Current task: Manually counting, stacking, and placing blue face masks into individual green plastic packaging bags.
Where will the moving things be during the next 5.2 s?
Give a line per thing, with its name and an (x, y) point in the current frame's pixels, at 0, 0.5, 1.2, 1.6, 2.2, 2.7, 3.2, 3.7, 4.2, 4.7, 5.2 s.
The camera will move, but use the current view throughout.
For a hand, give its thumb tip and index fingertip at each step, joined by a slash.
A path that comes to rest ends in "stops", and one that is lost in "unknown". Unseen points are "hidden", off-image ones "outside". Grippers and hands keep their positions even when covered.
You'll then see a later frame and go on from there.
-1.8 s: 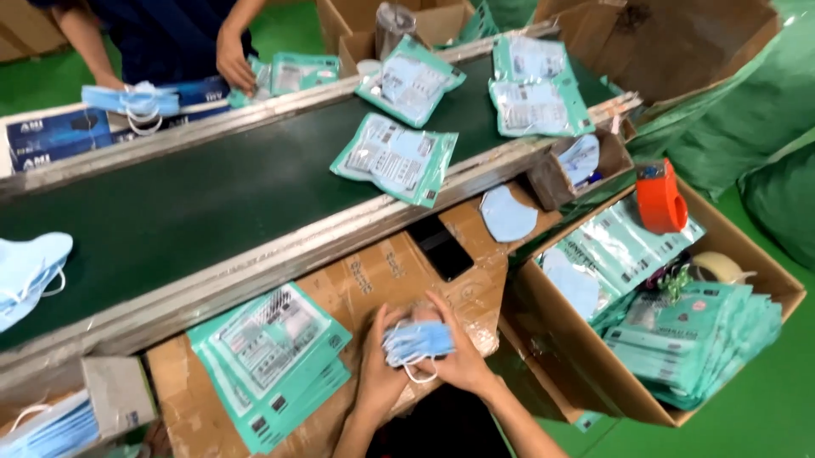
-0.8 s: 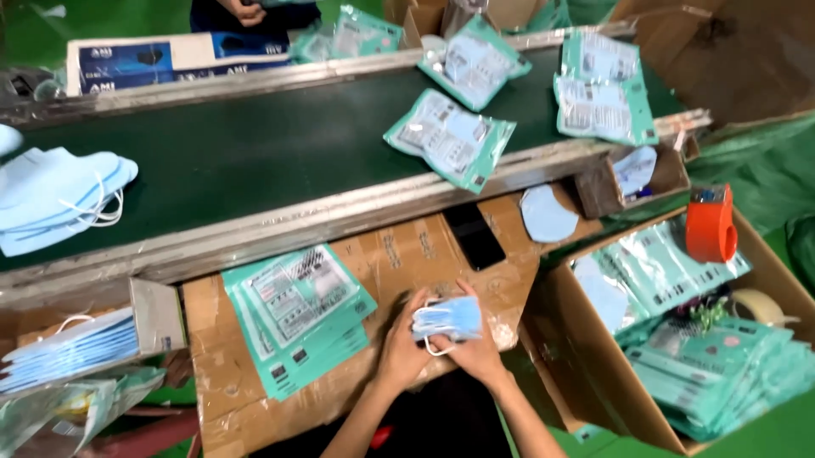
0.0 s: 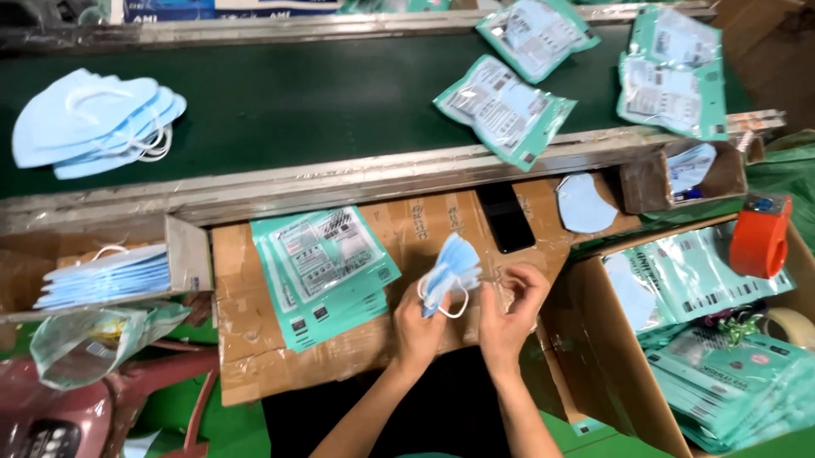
stack of blue face masks: (450, 272) (453, 278) (461, 294) (457, 296) (447, 286) (429, 283) (423, 284) (449, 281) (473, 300) (469, 283) (380, 292)
left hand: (446, 296)/(438, 274) (452, 309)/(448, 286) (460, 320)/(448, 286) (447, 303)/(440, 294) (405, 287)/(411, 286) (384, 282)/(393, 290) (381, 283)/(392, 290) (448, 313)/(434, 281) (455, 314)/(430, 256) (374, 303)/(375, 281) (348, 281)/(351, 264)
right hand: (480, 285)/(501, 267) (464, 286)/(467, 279) (480, 303)/(480, 301) (475, 310)/(474, 307) (536, 295)/(525, 276) (530, 290)/(517, 273) (524, 290)/(512, 276) (475, 302)/(468, 287) (461, 308)/(481, 275) (484, 283)/(486, 267) (393, 271)/(395, 249)

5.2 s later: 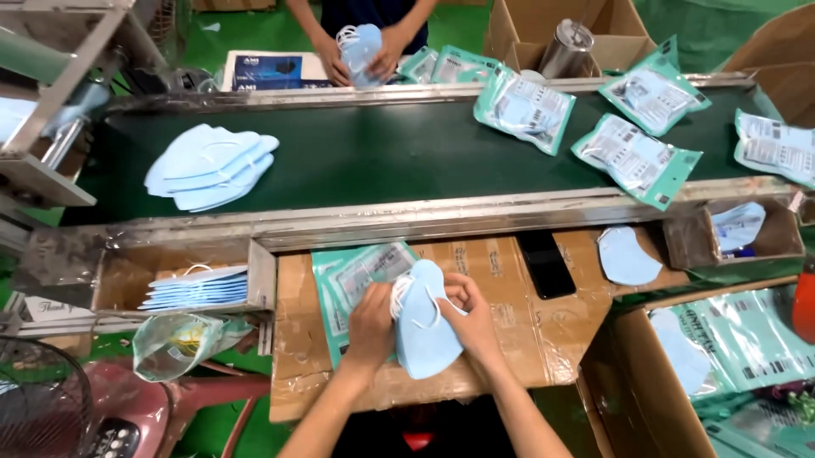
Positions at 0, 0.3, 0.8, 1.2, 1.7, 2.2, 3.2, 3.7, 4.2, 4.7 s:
stack of blue face masks: (424, 319) (435, 338) (463, 333) (459, 299) (474, 285) (480, 366) (543, 356) (518, 353) (470, 337) (433, 326)
green plastic mask bag: (369, 277) (384, 282) (450, 258) (419, 262) (475, 289) (473, 386) (559, 348) (526, 347) (439, 385) (429, 320)
left hand: (395, 307)/(399, 291) (400, 306)/(401, 299) (423, 305)/(409, 289) (438, 309)/(429, 300) (506, 406)/(509, 393) (444, 375)/(440, 365) (496, 337)/(501, 331) (513, 353)/(505, 346) (441, 389)/(435, 374) (363, 299)/(368, 289)
right hand: (437, 301)/(439, 281) (437, 321)/(440, 313) (474, 310)/(480, 291) (477, 321)/(472, 307) (504, 333)/(497, 325) (519, 369)/(538, 348) (554, 332)/(557, 335) (524, 352)/(525, 338) (462, 386)/(459, 371) (481, 339)/(481, 304)

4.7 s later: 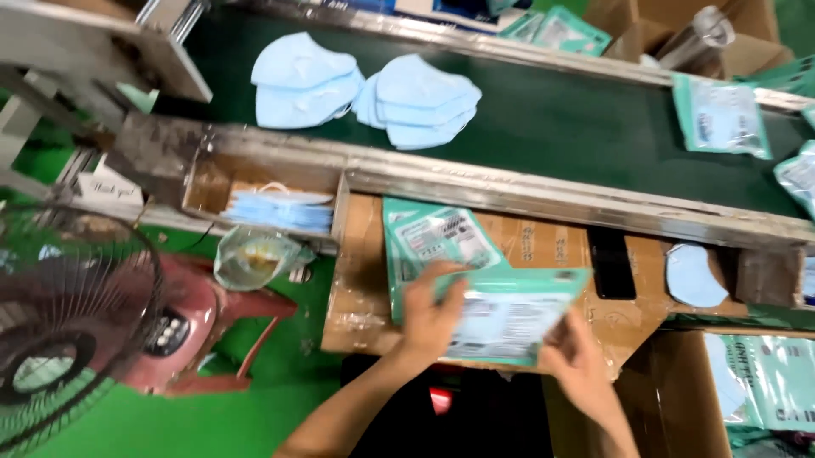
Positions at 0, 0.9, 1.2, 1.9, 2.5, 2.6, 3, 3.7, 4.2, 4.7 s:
stack of blue face masks: (507, 321) (734, 163) stops
green plastic mask bag: (509, 314) (734, 166) stops
stack of blue face masks: (420, 99) (638, 299) (607, 331) (579, 342) (567, 317) (530, 309) (497, 320) (506, 338) (516, 290) (520, 316)
green plastic mask bag: (446, 244) (446, 244) (446, 244) (446, 244) (467, 265) (458, 257) (476, 272) (505, 273) (501, 269) (541, 324)
left hand: (454, 279)/(461, 270) (566, 282)/(599, 264) (577, 370)/(575, 288) (551, 353)/(549, 305) (467, 311)/(473, 295) (461, 304)/(468, 291) (482, 300)/(486, 293) (499, 314)/(489, 294) (511, 320)/(502, 294) (570, 338)/(574, 314)
right hand: (544, 345)/(551, 312) (613, 318)/(676, 274) (583, 352)/(612, 318) (562, 357)/(598, 319) (587, 325)/(590, 310) (556, 311)/(557, 293) (518, 307)/(516, 290) (529, 323)/(545, 299) (528, 329)/(519, 315) (550, 350)/(562, 329)

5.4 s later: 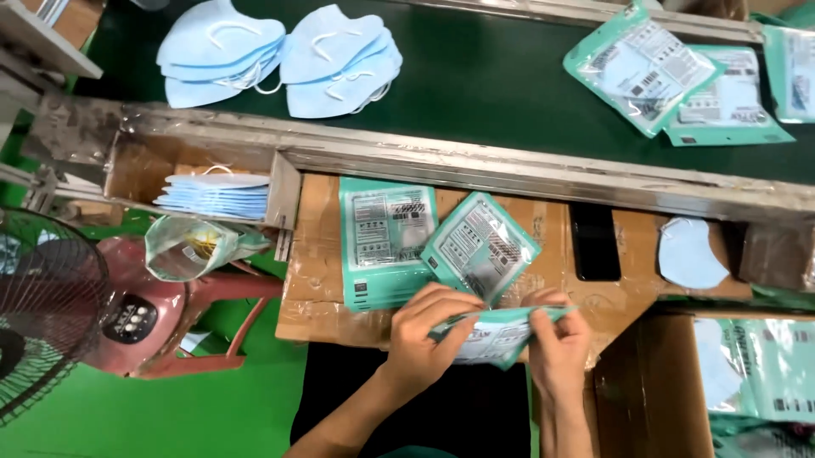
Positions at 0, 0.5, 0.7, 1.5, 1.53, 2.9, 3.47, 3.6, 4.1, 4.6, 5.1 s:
stack of blue face masks: (490, 340) (574, 204) (732, 117) stops
green plastic mask bag: (494, 336) (576, 211) (703, 145) stops
stack of blue face masks: (340, 61) (340, 61) (436, 65) (561, 301) (562, 304) (534, 320) (550, 312) (559, 318) (562, 275) (564, 265) (506, 255)
green plastic mask bag: (480, 248) (480, 248) (480, 248) (480, 248) (480, 248) (492, 250) (544, 250) (576, 247) (519, 220) (541, 248) (501, 253)
left hand: (473, 318)/(473, 306) (480, 202)/(460, 155) (450, 90)/(447, 52) (537, 330)/(537, 254) (539, 328)/(538, 252) (503, 328)/(512, 294) (542, 314)/(547, 307) (528, 302)/(527, 280) (535, 277)/(527, 257) (530, 324)/(534, 300) (511, 369)/(519, 354)
right hand: (541, 310)/(542, 304) (596, 230)/(612, 237) (574, 202)/(603, 171) (546, 318)/(593, 282) (549, 320)/(601, 284) (551, 316)/(552, 304) (560, 305)/(574, 300) (574, 308)/(583, 300) (584, 305)/(588, 287) (587, 315)/(580, 297) (535, 308)/(533, 293)

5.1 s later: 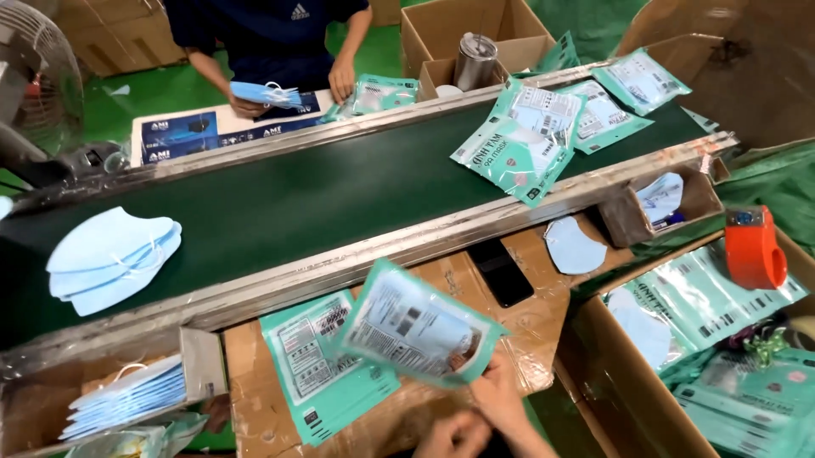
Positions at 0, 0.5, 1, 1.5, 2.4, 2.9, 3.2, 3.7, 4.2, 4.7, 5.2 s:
stack of blue face masks: (420, 324) (428, 372) (426, 394) (446, 358) (451, 155) stops
green plastic mask bag: (418, 323) (424, 376) (423, 392) (445, 355) (448, 158) stops
stack of blue face masks: (115, 258) (115, 258) (115, 258) (115, 258) (419, 310) (433, 352) (445, 341) (465, 338) (462, 350) (461, 350) (468, 349)
left hand: (476, 428)/(476, 409) (389, 391)/(386, 371) (399, 393)/(399, 385) (405, 370)/(403, 350) (372, 324)/(353, 288) (230, 316)/(230, 310) (419, 357)/(414, 328) (455, 365)/(433, 322) (464, 367)/(423, 310) (461, 364)/(431, 315) (410, 400)/(396, 373)
right hand: (460, 360)/(453, 348) (464, 362)/(478, 338) (459, 355)/(459, 352) (441, 350)/(448, 339) (424, 308)/(422, 288) (456, 357)/(447, 341) (461, 350)/(467, 324) (460, 377)/(495, 299) (458, 364)/(488, 295) (450, 378)/(476, 305) (494, 346)/(493, 330)

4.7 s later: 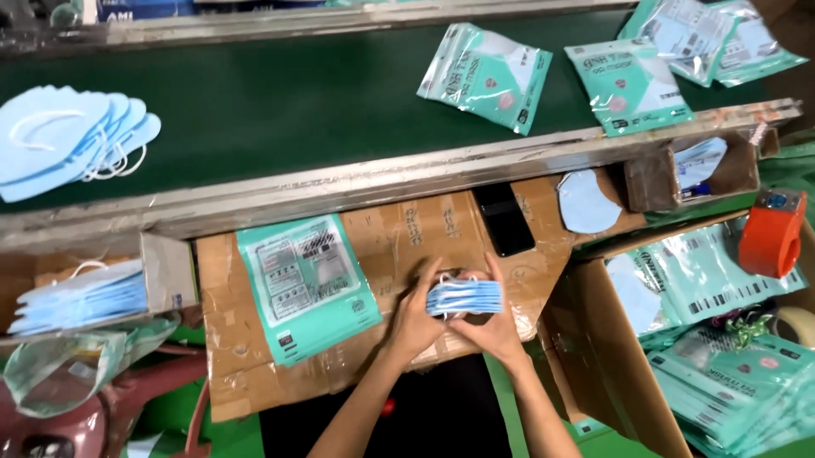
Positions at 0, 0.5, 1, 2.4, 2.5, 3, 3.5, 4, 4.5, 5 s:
stack of blue face masks: (463, 298) (459, 305) (370, 327) (389, 294) (392, 278) (413, 346) (412, 360) (386, 376) (404, 381) (424, 369)
green plastic mask bag: (307, 284) (307, 284) (301, 261) (349, 267) (386, 274) (406, 330) (407, 344) (380, 359) (400, 360) (418, 347)
left hand: (461, 311)/(438, 257) (405, 341)/(396, 312) (336, 316)/(336, 296) (380, 317)/(374, 301) (407, 329)/(402, 311) (388, 340)/(386, 321) (360, 344)/(362, 332) (361, 346)/(362, 341) (394, 359)/(390, 349) (408, 339)/(404, 332)
right hand: (448, 324)/(488, 255) (498, 298)/(499, 282) (395, 302)/(404, 282) (410, 318)/(400, 307) (415, 312)/(408, 301) (425, 332)/(425, 315) (462, 298)/(466, 302) (432, 330)/(433, 326) (429, 349)/(431, 340) (427, 339)/(431, 330)

